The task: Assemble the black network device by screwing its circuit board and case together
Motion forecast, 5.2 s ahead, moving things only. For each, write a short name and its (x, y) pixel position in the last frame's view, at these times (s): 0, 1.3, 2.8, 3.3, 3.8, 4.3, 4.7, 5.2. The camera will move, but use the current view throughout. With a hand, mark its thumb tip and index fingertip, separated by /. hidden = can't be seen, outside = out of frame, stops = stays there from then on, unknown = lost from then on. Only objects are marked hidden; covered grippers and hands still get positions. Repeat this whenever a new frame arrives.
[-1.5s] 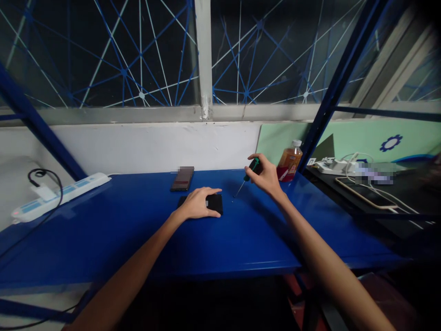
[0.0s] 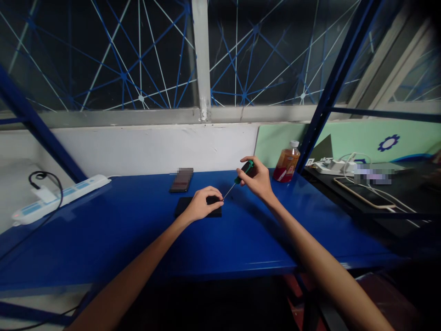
black network device: (199, 207) (200, 207) (201, 191) stops
left hand: (224, 202)/(223, 202) (222, 200)/(221, 193) (217, 197)/(215, 177) stops
right hand: (238, 169)/(241, 163) (235, 171)/(239, 163) (244, 164)/(249, 157) (247, 164)/(249, 158) (249, 163)/(249, 160) (246, 165)/(248, 160) stops

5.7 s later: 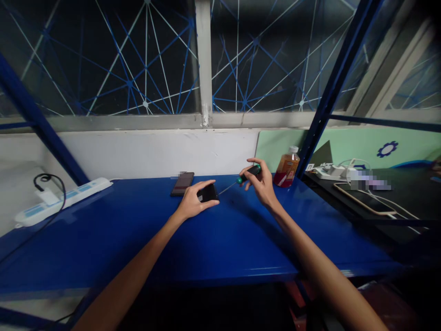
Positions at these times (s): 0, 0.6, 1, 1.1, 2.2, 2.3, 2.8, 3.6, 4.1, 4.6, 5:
black network device: (203, 196) (203, 197) (203, 197) (203, 196) (203, 195) (202, 196) (203, 195) (202, 196) (202, 195) (204, 197) (201, 208)
left hand: (219, 201)/(217, 181) (219, 202)/(218, 183) (219, 202)/(218, 183) (219, 202)/(218, 183) (218, 201)/(217, 183) (218, 201)/(217, 183) (217, 200)/(216, 183) (217, 201)/(216, 183) (217, 200)/(216, 182) (219, 203)/(219, 184) (224, 216)/(225, 196)
right hand: (245, 171)/(248, 162) (239, 175)/(245, 163) (241, 174)/(247, 161) (242, 173)/(247, 161) (242, 172)/(247, 164) (240, 173)/(246, 165) (242, 174)/(246, 167) (240, 177)/(246, 169) (239, 177)/(246, 169) (238, 177)/(246, 171) (244, 177)/(248, 172)

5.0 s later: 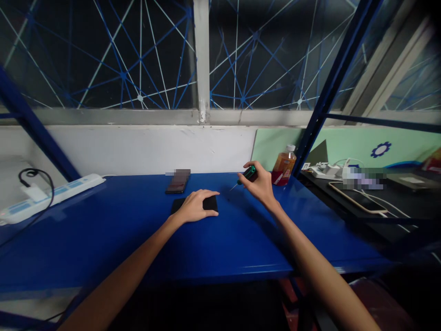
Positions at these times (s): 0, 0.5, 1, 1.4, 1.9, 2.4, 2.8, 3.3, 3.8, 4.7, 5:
left hand: (219, 214)/(221, 193) (219, 214)/(222, 196) (218, 211)/(221, 203) (218, 201)/(218, 198) (217, 200)/(218, 200) (217, 199)/(218, 199) (217, 199)/(219, 199) (217, 200)/(219, 201) (216, 199)/(217, 200) (219, 215)/(221, 188) (210, 212)/(218, 197)

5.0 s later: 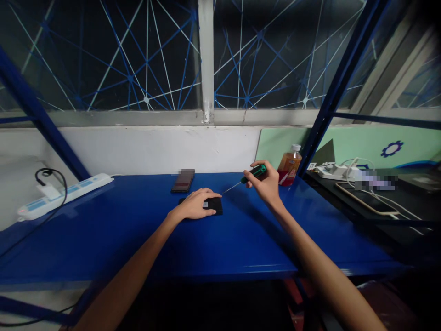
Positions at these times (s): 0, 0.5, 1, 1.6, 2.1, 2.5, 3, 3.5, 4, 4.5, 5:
black network device: (201, 206) (201, 208) (203, 212) (205, 214) (201, 207) (200, 201) (198, 200) stops
left hand: (215, 211)/(222, 197) (218, 206)/(220, 199) (219, 201)/(213, 197) (219, 199)/(218, 198) (223, 225)/(224, 203) (225, 205)/(217, 191) (212, 202)/(213, 186) (213, 203)/(214, 187) stops

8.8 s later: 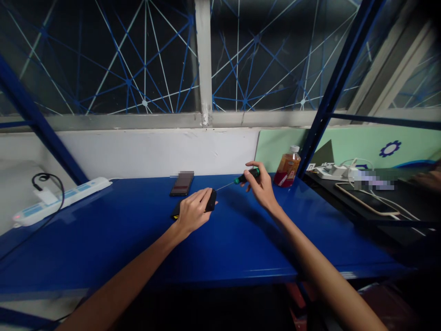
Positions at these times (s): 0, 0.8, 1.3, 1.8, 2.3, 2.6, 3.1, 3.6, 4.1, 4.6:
green and black screwdriver: (240, 180) (240, 181) (240, 181) (239, 182) (242, 180) (248, 185) (247, 186) (244, 185) stops
left hand: (215, 202)/(215, 190) (215, 202)/(215, 190) (215, 202)/(215, 190) (214, 202)/(213, 189) (222, 208)/(216, 191) (226, 222)/(219, 195) (225, 222)/(222, 197) (223, 209)/(223, 198) (219, 203)/(219, 204) (219, 203)/(220, 203)
right hand: (245, 172)/(246, 167) (245, 173)/(247, 172) (242, 175)/(246, 171) (240, 175)/(244, 169) (243, 173)/(249, 174) (247, 177)/(250, 178) stops

